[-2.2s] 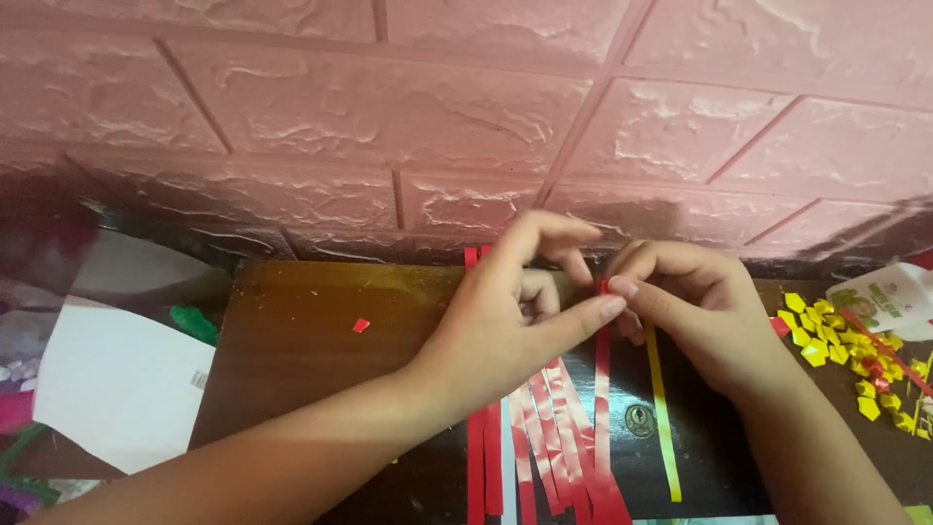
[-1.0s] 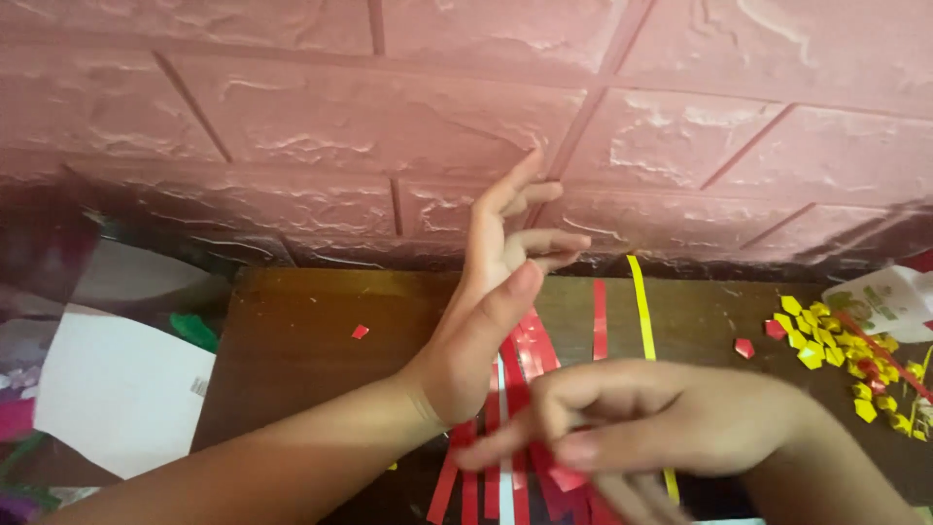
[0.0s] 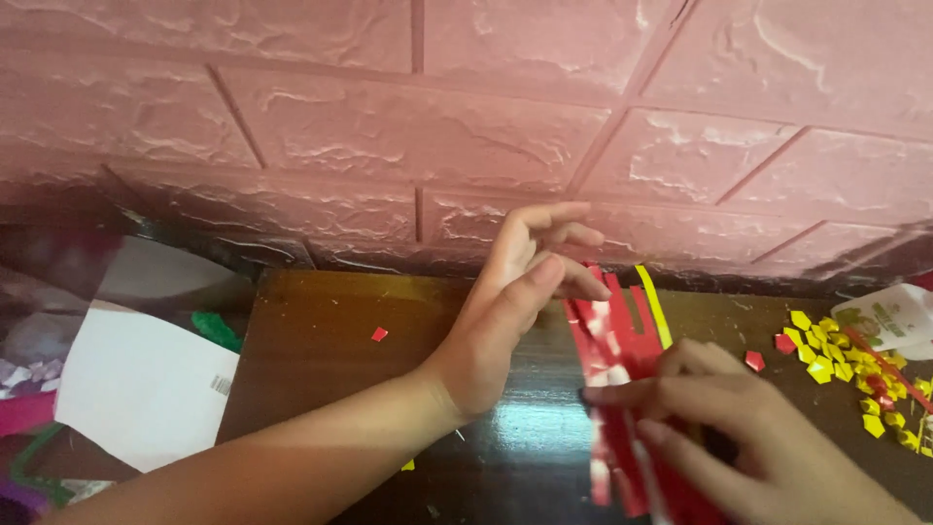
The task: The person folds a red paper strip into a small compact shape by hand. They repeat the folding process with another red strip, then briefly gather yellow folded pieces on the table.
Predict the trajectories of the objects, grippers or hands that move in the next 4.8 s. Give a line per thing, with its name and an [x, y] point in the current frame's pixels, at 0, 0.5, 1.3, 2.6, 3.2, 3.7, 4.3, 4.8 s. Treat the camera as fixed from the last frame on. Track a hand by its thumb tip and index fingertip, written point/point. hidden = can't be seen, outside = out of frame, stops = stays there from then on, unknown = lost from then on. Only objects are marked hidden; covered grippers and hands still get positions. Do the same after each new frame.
small red folded paper star: hidden [643, 268] [708, 239] [702, 316] [684, 322] [675, 327] [666, 335] [627, 299]
bunch of red paper strips: [624, 382] [655, 391] [641, 388] [636, 395] [636, 391] [629, 397] [624, 397] [615, 394]
left hand: [556, 264]/[583, 218] [608, 317]/[615, 277] [598, 385]/[617, 401] [594, 395]/[611, 370] [600, 387]/[617, 371] [596, 384]/[607, 375] [592, 388]/[608, 377] [617, 338]/[606, 304]
right hand: [644, 424]/[586, 402] [656, 259]/[660, 299] [715, 237]/[724, 279] [706, 308]/[691, 335] [690, 314]/[679, 340] [682, 317]/[665, 341] [668, 324]/[655, 350] [633, 295]/[641, 323]

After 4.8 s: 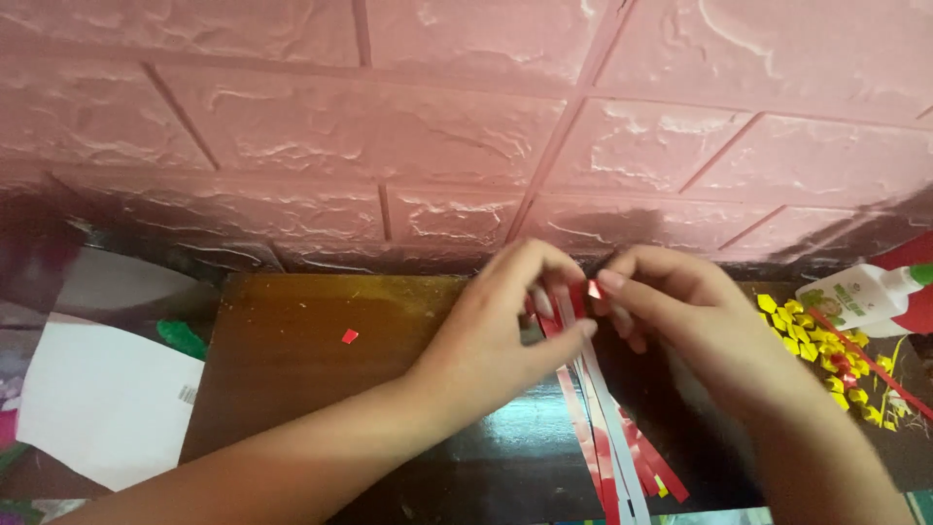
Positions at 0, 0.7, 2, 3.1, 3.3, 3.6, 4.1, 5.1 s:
small red folded paper star: [596, 290] [576, 283] [565, 284] stops
left hand: [586, 329]/[573, 295] [570, 297]/[588, 268] [572, 301]/[568, 285] [565, 287]/[583, 259] [566, 287]/[584, 254] [569, 292]/[587, 254] [574, 302]/[574, 273] [570, 296]/[571, 275]
right hand: [601, 286]/[610, 313] [590, 282]/[590, 295] [581, 299]/[582, 288] [589, 286]/[588, 281] [585, 292]/[581, 278] [590, 290]/[588, 278] [588, 288]/[590, 280] [580, 290]/[579, 288]

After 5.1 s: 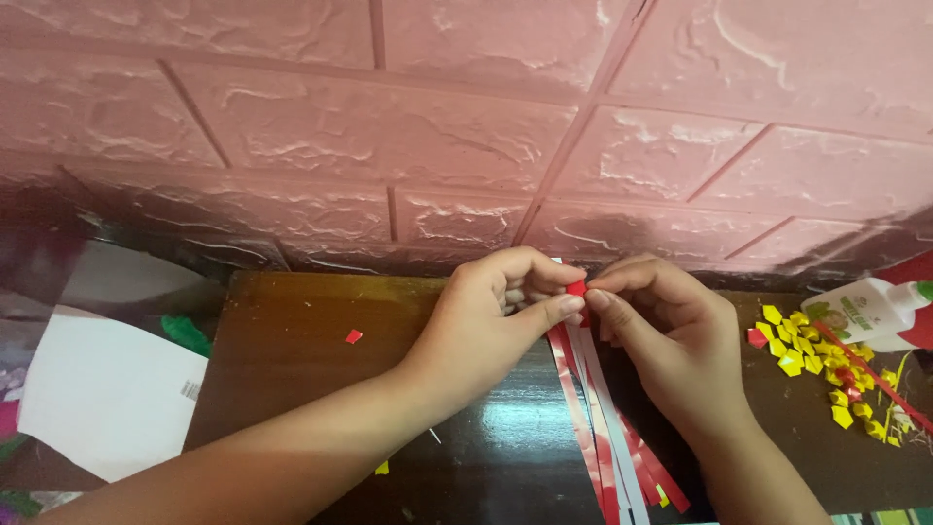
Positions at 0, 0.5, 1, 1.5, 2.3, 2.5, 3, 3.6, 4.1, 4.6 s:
left hand: [579, 304]/[581, 284] [579, 309]/[588, 289] [577, 297]/[593, 266] [580, 304]/[576, 283] [575, 305]/[575, 289] [576, 304]/[579, 288] [573, 295]/[587, 262] [579, 299]/[580, 283] [579, 304]/[585, 285] [578, 299]/[580, 264]

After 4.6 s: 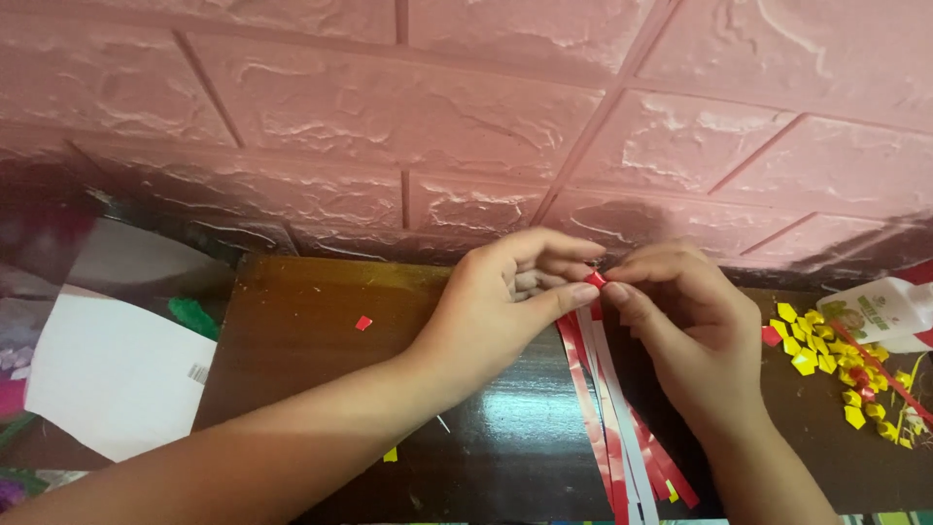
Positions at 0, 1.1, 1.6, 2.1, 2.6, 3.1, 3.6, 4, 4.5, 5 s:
small red folded paper star: [595, 280] [594, 281] [595, 288] [764, 266] [770, 325] [775, 374] hidden hidden hidden hidden
left hand: [595, 294]/[598, 258] [593, 294]/[599, 278] [598, 302]/[584, 286] [584, 291]/[577, 270] [582, 289]/[577, 274] stops
right hand: [612, 288]/[614, 281] [608, 287]/[607, 287] [597, 298]/[588, 281] [776, 277]/[783, 268] [780, 379]/[787, 374] [830, 367]/[832, 364] [807, 371]/[823, 366] [891, 376]/[905, 367] [817, 373]/[829, 358] [845, 378]/[820, 360]

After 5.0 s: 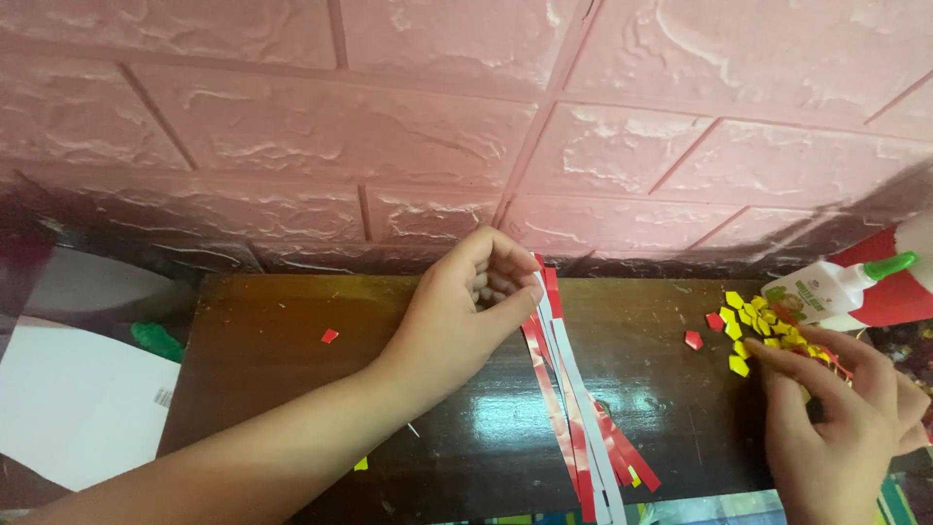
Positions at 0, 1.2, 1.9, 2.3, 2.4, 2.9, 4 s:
pile of yellow folded paper pentagons: [746, 327] [740, 323] [725, 332] [707, 324] [694, 328] [683, 337] [681, 328]
flat red paper pentagon: [694, 340] [694, 340] [686, 342] [685, 344] [684, 348] [666, 353] [666, 353]
flat red paper pentagon: [714, 322] [714, 322] [694, 330] [691, 331] [676, 333] [653, 338] [653, 338]
right hand: [791, 361]/[768, 346] [749, 361]/[751, 321] [712, 365]/[730, 309] [688, 364]/[715, 295] [675, 367]/[701, 294] [833, 426]/[863, 382] [651, 356]/[703, 284]

